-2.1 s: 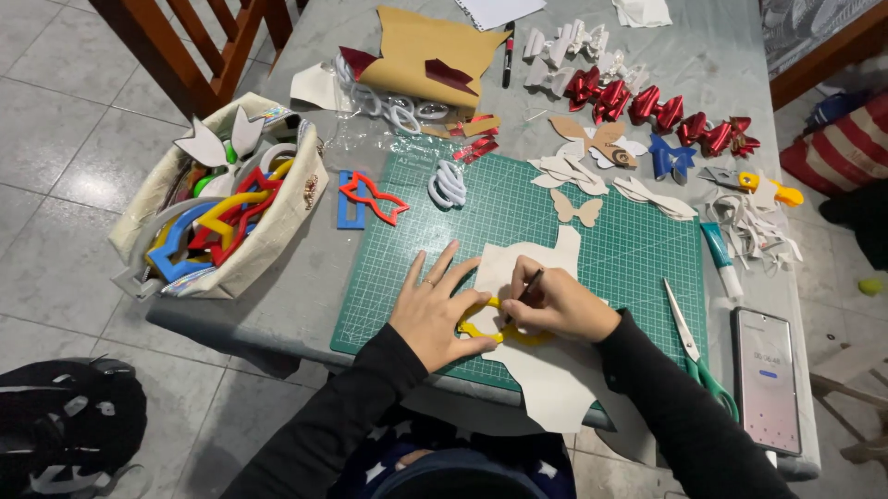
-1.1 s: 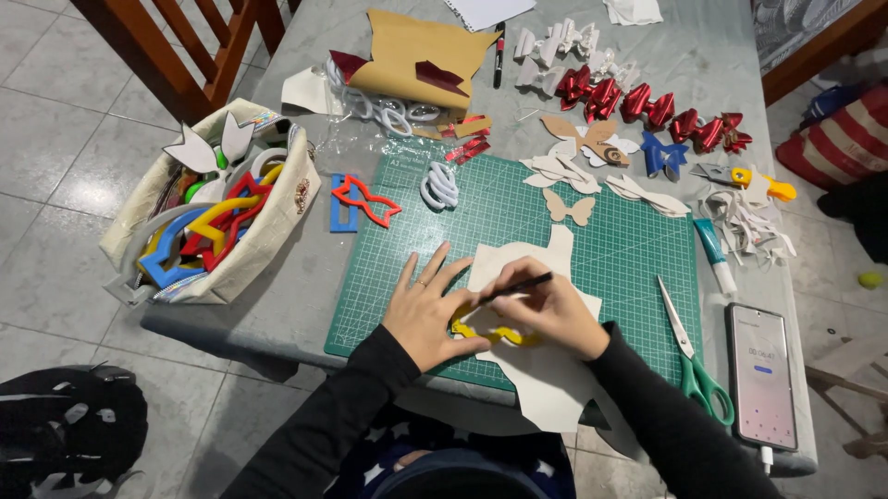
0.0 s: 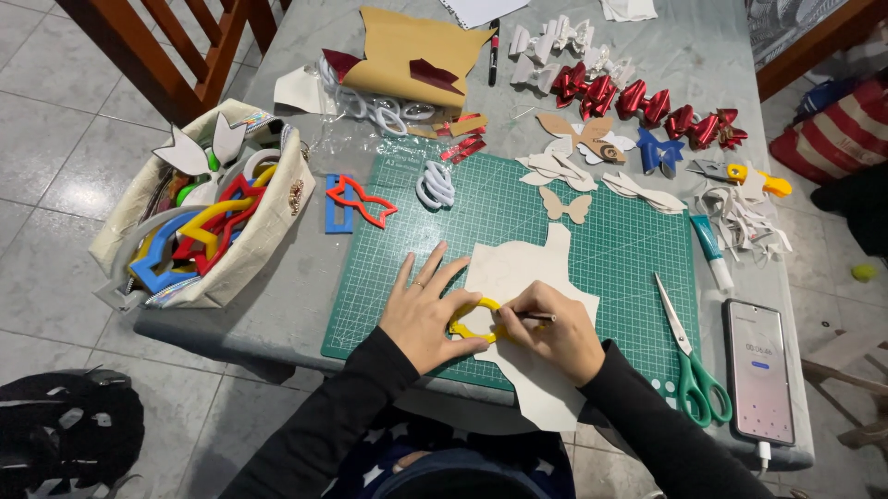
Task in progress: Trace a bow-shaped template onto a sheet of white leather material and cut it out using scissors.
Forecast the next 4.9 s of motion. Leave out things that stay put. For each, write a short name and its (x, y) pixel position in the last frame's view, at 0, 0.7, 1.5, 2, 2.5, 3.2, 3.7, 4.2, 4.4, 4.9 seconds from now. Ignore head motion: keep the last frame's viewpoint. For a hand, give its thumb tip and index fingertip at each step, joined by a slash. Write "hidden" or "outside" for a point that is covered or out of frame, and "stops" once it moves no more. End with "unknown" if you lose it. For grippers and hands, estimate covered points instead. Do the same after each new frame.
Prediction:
yellow bow template: (494, 320) (502, 320) (505, 319) (504, 318) (504, 318) (503, 319) (490, 310) (489, 340) (512, 351) (512, 345)
black pencil: (529, 315) (550, 312) (579, 324) (576, 319) (553, 322) (571, 289) (631, 287) (645, 360) (608, 359) (600, 356)
left hand: (491, 347)/(477, 297) (492, 346)/(478, 298) (493, 345)/(481, 298) (492, 345)/(479, 298) (493, 345)/(480, 296) (492, 346)/(479, 296) (477, 329)/(469, 286) (476, 363)/(466, 314) (497, 370)/(490, 319) (498, 362)/(494, 316)
right hand: (502, 313)/(516, 313) (521, 307)/(539, 309) (553, 315)/(570, 320) (549, 313)/(566, 315) (525, 322)/(542, 319) (543, 307)/(553, 299) (597, 284)/(591, 277) (627, 350)/(610, 327) (569, 369)/(569, 329) (557, 365)/(559, 330)

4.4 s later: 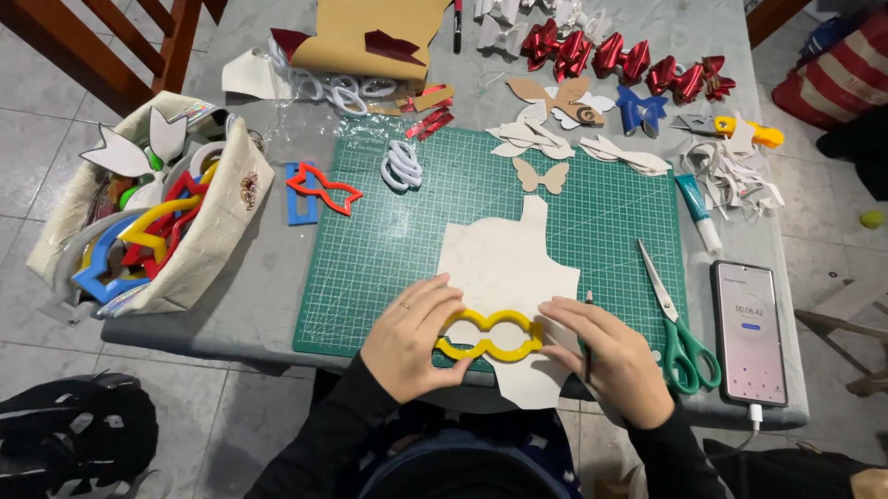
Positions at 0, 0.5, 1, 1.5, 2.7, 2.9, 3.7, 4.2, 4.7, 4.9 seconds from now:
yellow bow template: (487, 335) (487, 329) (493, 332) (498, 330) (669, 338) (652, 361) (640, 381) (628, 335) (515, 325) (511, 316)
white leather sheet: (511, 298) (511, 298) (511, 298) (511, 298) (521, 303) (514, 304) (517, 305) (470, 310) (446, 299) (446, 299)
black pencil: (587, 337) (579, 334) (588, 334) (590, 332) (759, 420) (741, 441) (722, 467) (733, 387) (605, 336) (600, 327)
left hand: (473, 356)/(462, 304) (475, 348)/(466, 301) (481, 363)/(465, 303) (478, 353)/(466, 304) (473, 342)/(466, 317) (502, 391)/(494, 330) (552, 381)/(552, 379) (389, 341)/(394, 353) (499, 358)/(479, 302) (492, 340)/(475, 294)
right hand: (547, 350)/(545, 308) (536, 346)/(536, 310) (542, 347)/(544, 311) (546, 341)/(549, 309) (718, 385)/(740, 353) (699, 412)/(722, 377) (681, 430)/(707, 402) (687, 363)/(700, 329) (563, 338)/(567, 307) (559, 331)/(561, 298)

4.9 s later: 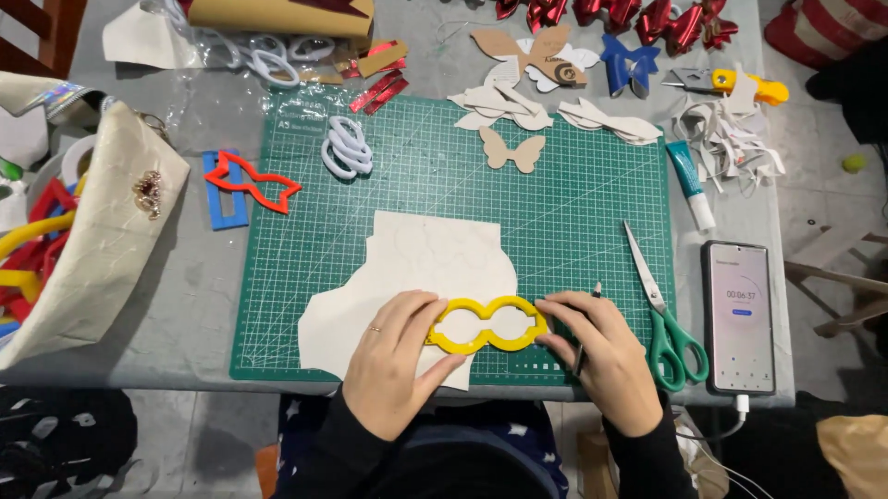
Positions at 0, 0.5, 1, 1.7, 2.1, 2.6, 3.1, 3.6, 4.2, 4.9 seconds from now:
left hand: (464, 353)/(444, 303) (461, 350)/(440, 300) (459, 343)/(438, 298) (459, 340)/(436, 296) stops

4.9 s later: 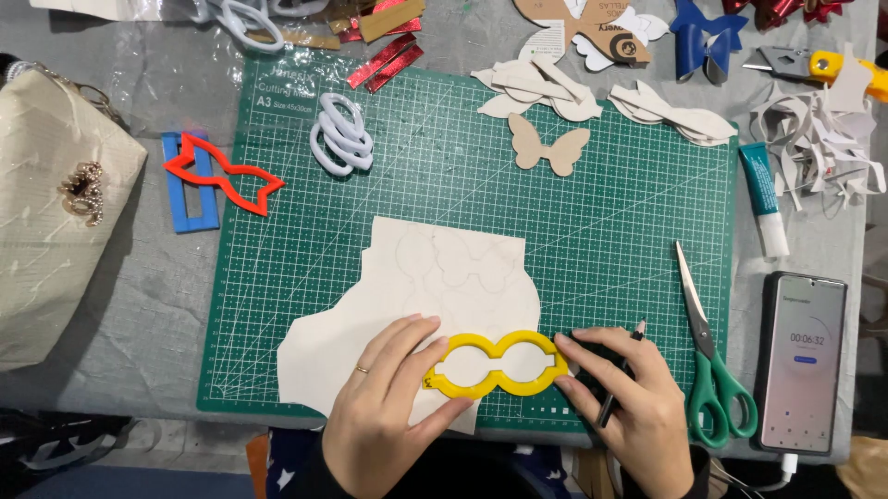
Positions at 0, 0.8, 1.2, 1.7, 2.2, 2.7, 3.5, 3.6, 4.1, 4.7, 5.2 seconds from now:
black pencil: (620, 377) (604, 403) (509, 401) (495, 402) (498, 390) (519, 365) (533, 340) (534, 340) (516, 380) (519, 373) (553, 413)
left hand: (474, 388)/(443, 342) (478, 405)/(464, 344) (474, 406)/(462, 349) (470, 399)/(459, 345) (473, 396)/(456, 341) (476, 399)/(457, 343) (477, 402)/(464, 346) stops
right hand: (563, 377)/(564, 337) (579, 396)/(577, 396) (488, 389)/(511, 391) (470, 392)/(487, 394) (472, 383)/(492, 384) (492, 374)/(516, 365) (503, 347)/(528, 342) (504, 346)/(529, 342) (483, 382)/(513, 379) (482, 372)/(503, 375) (517, 392)/(532, 403)

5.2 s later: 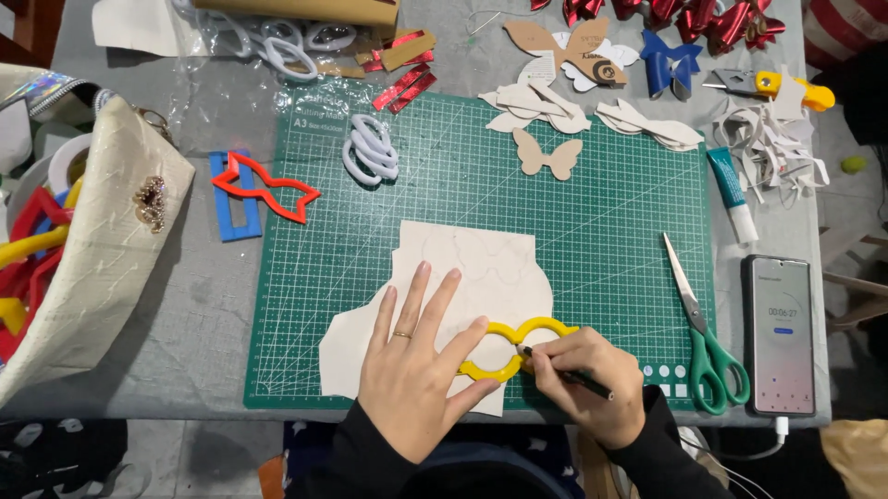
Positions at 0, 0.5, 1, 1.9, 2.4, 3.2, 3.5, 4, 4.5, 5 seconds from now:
yellow bow template: (516, 348) (514, 346) (517, 347) (517, 343) (517, 343) (513, 346) (511, 348) (692, 260) (691, 270) (657, 254)
black pencil: (569, 374) (579, 346) (609, 366) (579, 359) (599, 333) (609, 328) (614, 338) (761, 363) (762, 368) (724, 346)
left hand: (502, 378)/(485, 326) (501, 379)/(485, 322) (503, 378)/(487, 323) (505, 372)/(487, 317) (503, 373)/(489, 317) (500, 380)/(486, 325) (498, 428)/(453, 310) (302, 434)/(288, 409) (296, 432)/(289, 412) (307, 450)/(315, 441)
right hand: (535, 361)/(550, 368) (549, 340)/(570, 344) (578, 345)/(591, 355) (553, 351)/(569, 355) (573, 338)/(592, 335) (581, 333)/(595, 325) (569, 374)/(572, 321) (730, 330)/(758, 305) (731, 337)/(757, 315) (692, 318)/(722, 300)

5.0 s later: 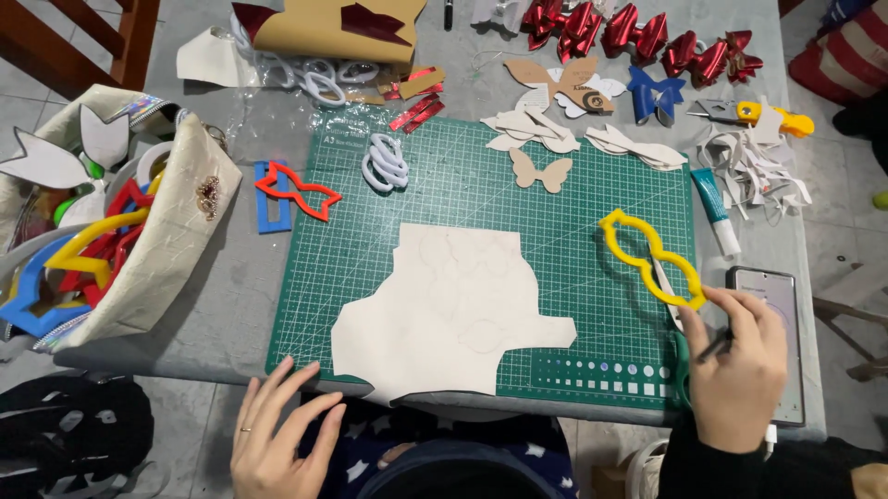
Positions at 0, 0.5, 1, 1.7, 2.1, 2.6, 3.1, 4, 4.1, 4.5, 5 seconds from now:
yellow bow template: (652, 259) (631, 235) stops
white leather sheet: (444, 312) (444, 312) (444, 312) (444, 312) (441, 344) (488, 349) (418, 367) (488, 324) (492, 331) (473, 348) (479, 331)
black pencil: (717, 342) (699, 320) (660, 336) (572, 277) (620, 269) (686, 258) stops
left hand: (338, 402)/(344, 398) (328, 409)/(334, 409) (376, 430)/(361, 436) (456, 460)/(453, 456) (521, 487)/(529, 445) outside/(508, 458) (428, 439)/(413, 381) (472, 368)/(484, 358) (462, 364)/(478, 361) (496, 432)/(477, 397) (507, 409)/(505, 451)
right hand: (680, 309)/(707, 293) (682, 282)/(683, 269) (605, 336)/(605, 311) (523, 280)/(531, 234) (468, 304)/(479, 280) (546, 423)/(552, 391) (592, 290)/(579, 282) (575, 470)/(589, 410) (561, 446)/(574, 427) (576, 463)/(562, 446) (705, 398)/(726, 361)

